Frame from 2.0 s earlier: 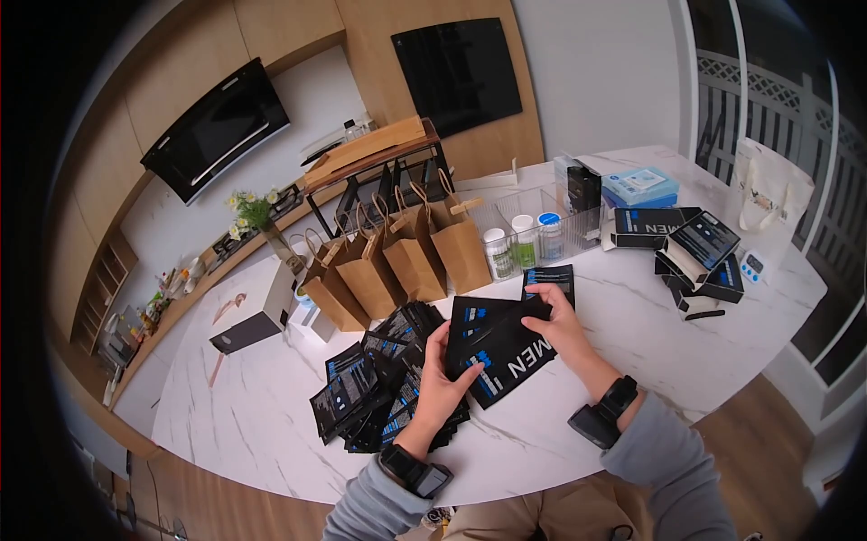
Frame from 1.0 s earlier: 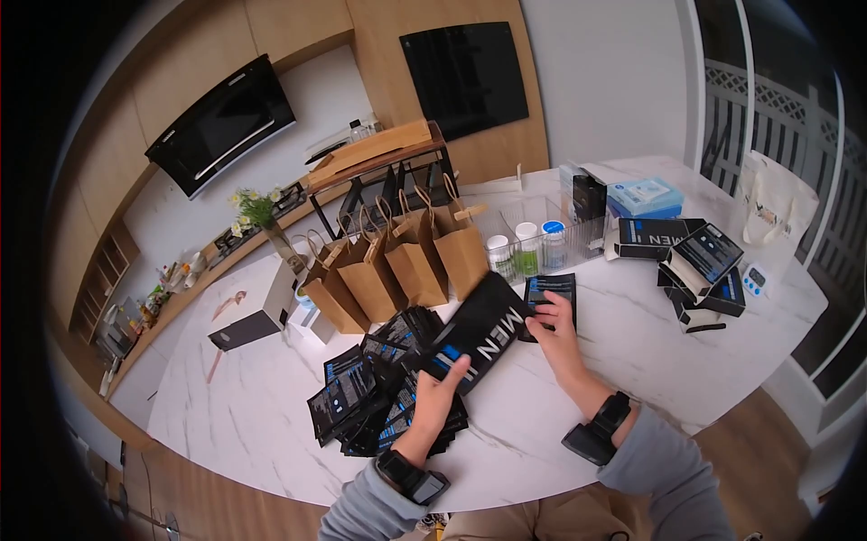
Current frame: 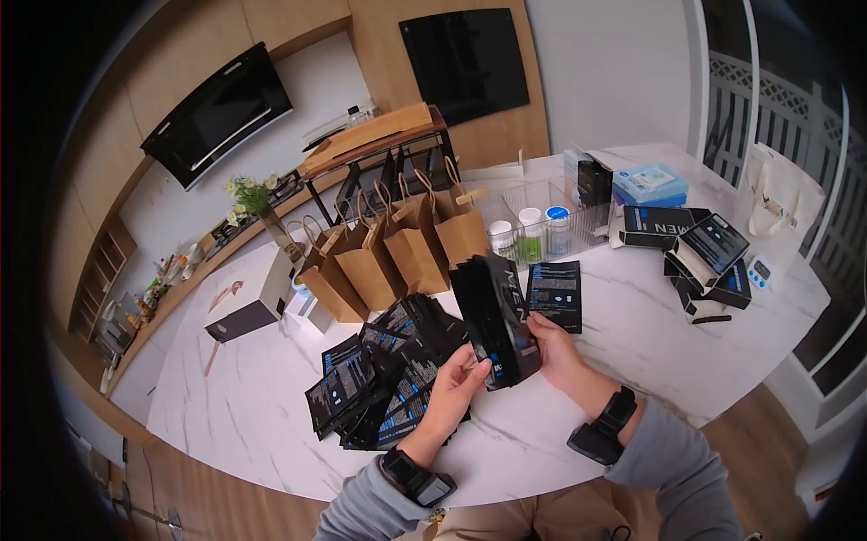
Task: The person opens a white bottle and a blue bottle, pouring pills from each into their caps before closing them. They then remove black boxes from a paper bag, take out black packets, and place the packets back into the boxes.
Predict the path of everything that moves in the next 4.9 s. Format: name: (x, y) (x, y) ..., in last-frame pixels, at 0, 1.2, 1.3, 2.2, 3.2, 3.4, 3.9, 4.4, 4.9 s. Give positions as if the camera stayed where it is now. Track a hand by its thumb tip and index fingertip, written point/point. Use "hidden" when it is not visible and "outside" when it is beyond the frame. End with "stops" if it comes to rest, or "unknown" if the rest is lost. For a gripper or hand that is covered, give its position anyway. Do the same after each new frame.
stack of black MEN packets: (496, 322) (497, 326) (493, 329) (486, 335) (482, 338) (482, 337) (429, 313) (444, 313) (482, 330)
stack of black MEN packets: hidden hidden hidden hidden hidden hidden (497, 340) (523, 321) (523, 321)
left hand: (490, 361)/(493, 346) (476, 356)/(461, 326) (476, 357)/(445, 314) (494, 371)/(484, 337) (501, 377)/(481, 342) (492, 374)/(468, 338) (443, 347)/(391, 306) (452, 347)/(401, 308) (483, 369)/(475, 342)
right hand: (526, 319)/(514, 313) (530, 317)/(515, 318) (530, 318)/(516, 318) (527, 321)/(517, 325) (529, 320)/(517, 325) (527, 319)/(517, 325) (522, 324)/(522, 325) (507, 336)/(511, 293) (499, 346)/(496, 328)

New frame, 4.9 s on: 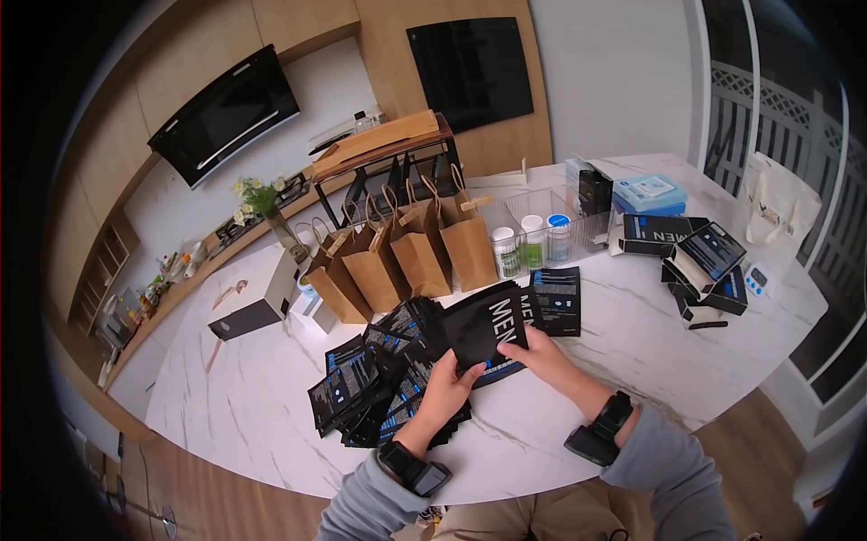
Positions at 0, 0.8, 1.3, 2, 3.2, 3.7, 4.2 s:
stack of black MEN packets: (484, 331) (511, 337) (510, 336) (626, 281) (623, 292) stops
stack of black MEN packets: (531, 314) (531, 314) (531, 314) (531, 314) (522, 323) (494, 328) (482, 327)
black MEN packet: (555, 302) (555, 302) (555, 302) (555, 302) (539, 299) (511, 296) hidden
open black MEN box: (707, 256) (707, 256) (707, 256) (710, 256) (744, 273) stops
left hand: (484, 369)/(477, 344) (500, 378)/(516, 372) (503, 379)/(514, 381) (505, 382)/(522, 374) (507, 392)/(515, 370) (490, 363)/(460, 327) (478, 354)/(471, 337)
right hand: (500, 347)/(497, 330) (524, 318)/(506, 333) (524, 319)/(505, 335) (650, 267)/(652, 277) (545, 318)/(559, 289) (526, 331)/(516, 311) (531, 326)/(528, 326)

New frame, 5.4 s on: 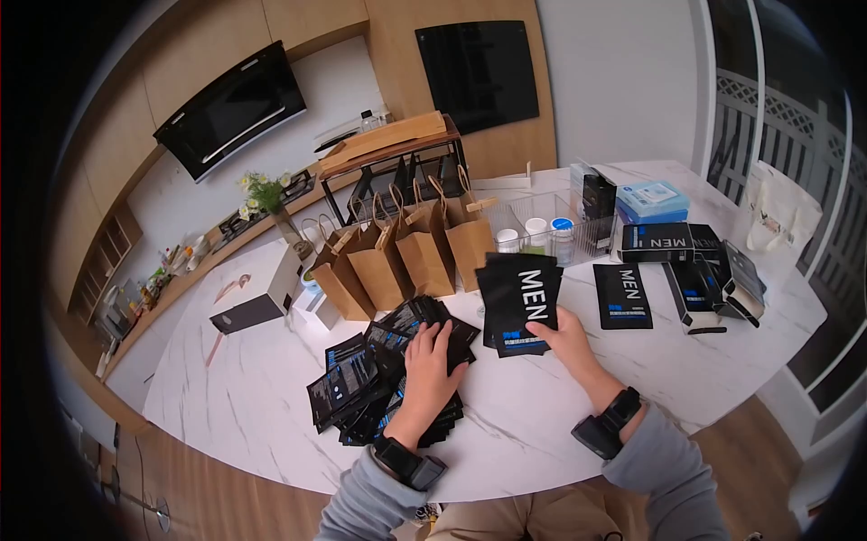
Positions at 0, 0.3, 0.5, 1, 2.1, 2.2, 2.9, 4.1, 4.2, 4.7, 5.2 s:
stack of black MEN packets: (520, 304) (520, 307) (521, 307) (521, 306) (525, 297) (529, 294) (509, 328) (526, 310) stops
black MEN packet: hidden hidden (410, 338) (412, 337) (481, 336) (483, 334) (503, 325) hidden hidden hidden hidden
black MEN packet: hidden hidden hidden hidden hidden hidden (412, 336) (405, 336) (404, 337) (410, 337) (435, 343)
left hand: (463, 364)/(451, 325) (444, 366)/(438, 327) (433, 363)/(435, 324) (416, 346)/(424, 312) (450, 341)/(443, 327) (450, 341)/(449, 333) (492, 366)/(477, 337) (420, 360)/(418, 327) (417, 357)/(420, 332) (411, 358)/(416, 347) (415, 339)/(423, 317)
right hand: (526, 327)/(528, 315) (527, 327)/(529, 317) (528, 326)/(530, 316) (528, 327)/(530, 316) (529, 323)/(525, 310) (534, 319)/(529, 306) (520, 333)/(516, 320) (537, 315)/(537, 308) stops

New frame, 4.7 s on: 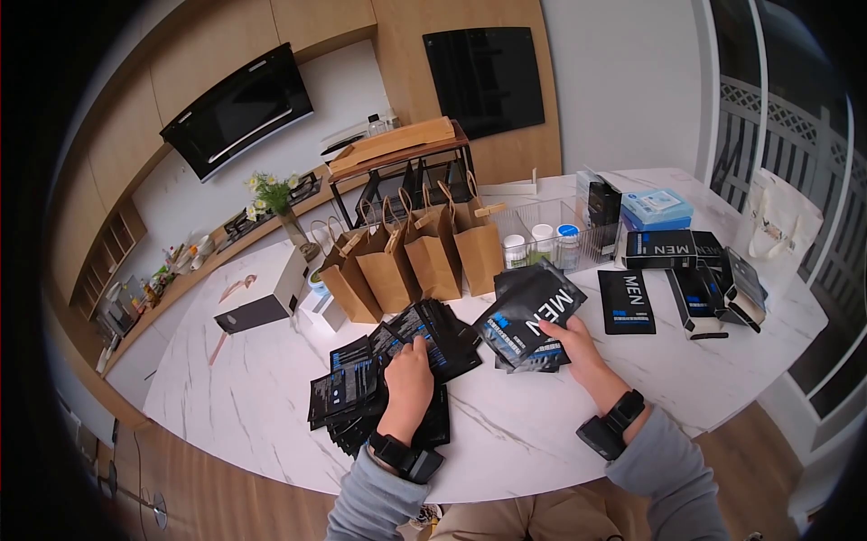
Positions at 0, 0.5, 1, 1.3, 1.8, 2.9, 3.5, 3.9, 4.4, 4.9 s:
stack of black MEN packets: (530, 315) (532, 314) (538, 310) (507, 359) (506, 340) (520, 316) (550, 292) (505, 327) (493, 326) (493, 326)
black MEN packet: (417, 339) (444, 345) (480, 362) (493, 378) hidden hidden hidden hidden hidden hidden
left hand: (418, 360)/(424, 349) (424, 341)/(433, 319) (433, 337)/(448, 340) (457, 344)/(459, 326) (439, 332)/(425, 316) (439, 334)/(430, 316) (442, 336)/(419, 313) (471, 350)/(461, 332) (462, 345)/(448, 329) (461, 345)/(448, 326)
right hand: (542, 322)/(540, 315) (545, 319)/(544, 310) (550, 316)/(550, 307) (518, 356)/(508, 345) (528, 337)/(522, 324) (535, 329)/(532, 312) (558, 309)/(557, 293) (527, 340)/(527, 324) (529, 332)/(526, 323) (534, 326)/(529, 318)

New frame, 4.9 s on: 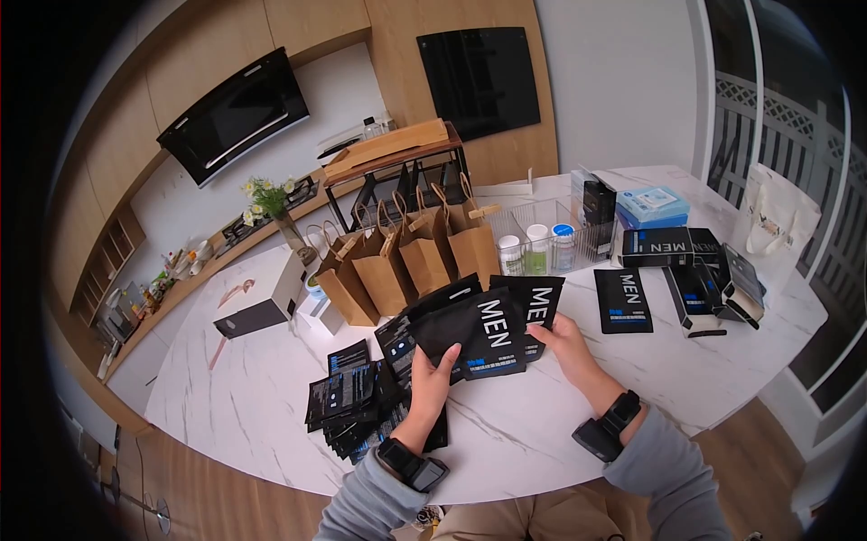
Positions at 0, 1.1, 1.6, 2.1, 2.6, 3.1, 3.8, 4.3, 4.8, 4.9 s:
stack of black MEN packets: (488, 327) (548, 298) (501, 333) (499, 335) (566, 296) (512, 329) (496, 347) (495, 349) (492, 338) (494, 338)
left hand: (457, 346)/(444, 328) (431, 337)/(413, 322) (444, 342)/(429, 325) (463, 347)/(453, 331) (448, 343)/(437, 325) (482, 363)/(478, 341) (484, 365)/(459, 326) (491, 367)/(481, 341) stops
right hand: (529, 326)/(524, 319) (571, 299)/(570, 290) (532, 324)/(526, 319) (532, 324)/(531, 313) (586, 295)/(595, 283) (543, 317)/(541, 307) (511, 362)/(508, 337) (507, 366)/(504, 343) (510, 368)/(508, 328) (510, 369)/(509, 326)

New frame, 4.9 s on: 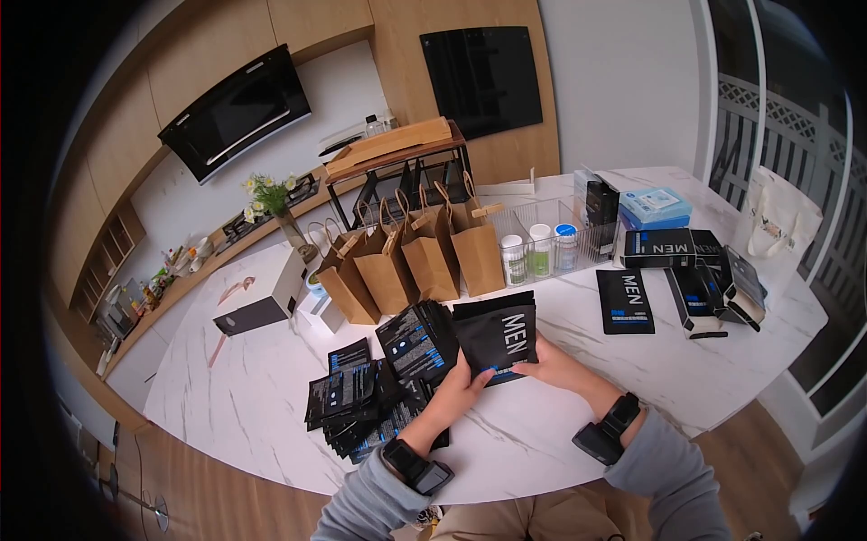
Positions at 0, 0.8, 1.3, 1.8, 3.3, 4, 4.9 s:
stack of black MEN packets: (625, 302) (625, 302) (625, 302) (625, 302) (625, 298) (629, 287) (494, 354)
left hand: (491, 370)/(479, 339) (492, 373)/(485, 355) (488, 367)/(481, 345) (491, 366)/(479, 340) (484, 356)/(484, 353) (484, 357)/(479, 347) (489, 360)/(493, 356)
right hand: (512, 368)/(511, 326) (512, 367)/(510, 334) (513, 365)/(510, 334) (510, 359)/(504, 343) (601, 326)/(624, 288) (624, 308)/(629, 287) (513, 380)/(499, 347)

